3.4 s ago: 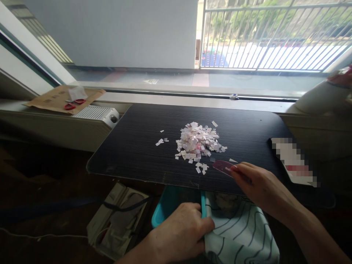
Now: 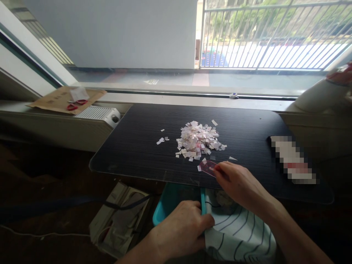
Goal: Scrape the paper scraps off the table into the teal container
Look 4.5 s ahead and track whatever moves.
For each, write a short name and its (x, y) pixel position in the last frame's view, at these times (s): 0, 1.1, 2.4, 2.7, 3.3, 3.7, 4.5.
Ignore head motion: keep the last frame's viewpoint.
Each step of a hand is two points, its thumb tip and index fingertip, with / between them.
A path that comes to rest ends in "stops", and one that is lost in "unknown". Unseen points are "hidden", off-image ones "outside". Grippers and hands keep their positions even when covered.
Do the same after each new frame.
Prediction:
pink translucent plastic scraper: (210, 168) (248, 166) (251, 171) (245, 182) (251, 178) (245, 177) (252, 170)
left hand: (209, 240)/(206, 232) (213, 238)/(208, 232) (214, 233)/(212, 233) (213, 233)/(211, 233) stops
right hand: (220, 171)/(221, 181) (251, 172)/(255, 180) (265, 182)/(258, 183) (259, 188)/(250, 189) (264, 184)/(254, 183) (255, 178)/(249, 179) (261, 176)/(255, 176)

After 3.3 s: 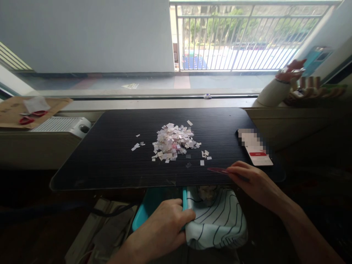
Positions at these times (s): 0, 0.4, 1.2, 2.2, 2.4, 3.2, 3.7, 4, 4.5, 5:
pink translucent plastic scraper: (221, 171) (217, 171) (223, 164) (216, 172) (218, 184) (197, 164) (196, 158) (188, 180) (187, 179) (185, 180)
teal plastic container: (158, 210) (158, 210) (159, 210) (158, 211) (159, 210) (170, 208) stops
bin lined with striped cloth: (215, 218) (215, 218) (216, 217) (216, 217) (217, 217) (226, 220) (227, 218) stops
left hand: (188, 230)/(187, 230) (189, 229)/(187, 230) (189, 229)/(187, 229) (191, 231)/(188, 230) (191, 231)/(188, 230) (204, 240)/(195, 232) (204, 239)/(196, 230) (203, 239)/(196, 230) stops
right hand: (231, 174)/(224, 175) (225, 170)/(221, 172) (230, 168)/(226, 169) (225, 174)/(220, 175) (228, 183)/(224, 185) (203, 166)/(199, 167) (203, 163)/(199, 163) (198, 178)/(194, 182) (197, 176)/(194, 180) (193, 178)/(191, 184)

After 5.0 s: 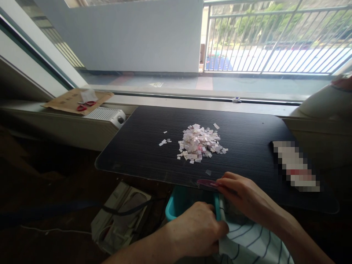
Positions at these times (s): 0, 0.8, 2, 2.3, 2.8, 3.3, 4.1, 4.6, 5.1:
pink translucent plastic scraper: (210, 183) (214, 160) (216, 185) (221, 157) (218, 155) (219, 172) (221, 182) (214, 191) (218, 171)
right hand: (219, 183)/(215, 188) (220, 163)/(215, 164) (226, 190)/(222, 194) (228, 164)/(225, 165) (225, 161)/(221, 164) (228, 175)/(225, 179) (230, 190)/(226, 194) (224, 192)/(224, 202) (225, 177)/(222, 182)

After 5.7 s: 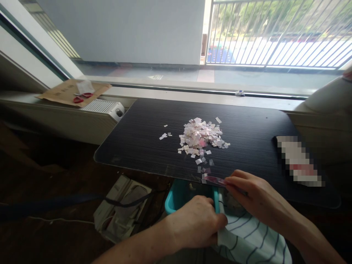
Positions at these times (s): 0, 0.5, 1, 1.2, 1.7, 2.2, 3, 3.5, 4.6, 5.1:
pink translucent plastic scraper: (217, 180) (218, 176) (215, 169) (213, 180) (209, 178) (215, 181) (214, 168) (215, 177) (212, 175) (211, 159)
teal plastic container: (191, 201) (192, 201) (192, 201) (189, 200) (188, 200) (189, 200) (186, 202) (195, 202) (195, 201) (171, 207)
bin lined with striped cloth: (251, 229) (251, 230) (251, 229) (248, 226) (246, 225) (248, 227) (245, 226) (258, 230) (256, 229) (231, 225)
left hand: (223, 239)/(216, 228) (221, 238)/(216, 228) (222, 238)/(216, 228) (219, 235)/(214, 225) (217, 233)/(212, 224) (220, 234)/(212, 225) (219, 243)/(209, 233) (225, 244)/(216, 235) (225, 242)/(216, 233) (205, 241)/(196, 239)
right hand: (227, 183)/(223, 188) (230, 182)/(226, 187) (225, 176)/(221, 181) (223, 180)/(219, 186) (220, 179)/(217, 185) (227, 187)/(225, 196) (223, 169)/(219, 171) (224, 181)/(220, 185) (221, 180)/(217, 185) (221, 164)/(217, 167)

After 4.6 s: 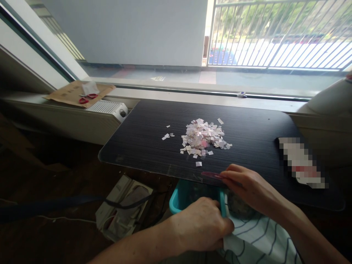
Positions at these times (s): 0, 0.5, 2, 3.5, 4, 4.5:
pink translucent plastic scraper: (214, 175) (213, 159) (218, 186) (225, 176) (220, 187) (218, 188)
teal plastic container: (197, 202) (174, 206) (192, 213) (173, 217) (175, 217) (176, 217)
bin lined with striped cloth: (259, 230) (234, 225) (264, 250) (237, 231) stops
left hand: (227, 243)/(219, 234) (207, 241)/(198, 239) (227, 259)/(218, 247) (203, 249)/(199, 248) unknown
right hand: (224, 180)/(220, 186) (224, 165)/(220, 167) (230, 189)/(226, 193) (233, 185)/(227, 177) (228, 195)/(224, 194) (226, 195)/(221, 193)

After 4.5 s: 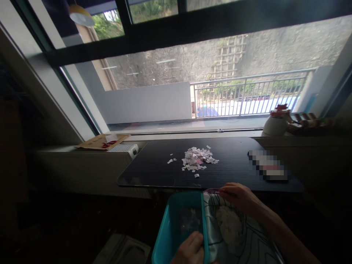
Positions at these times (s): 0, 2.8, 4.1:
pink translucent plastic scraper: (214, 191) (220, 169) (228, 173)
right hand: (220, 193)/(219, 198) (226, 171)/(224, 172) (235, 176)/(232, 177)

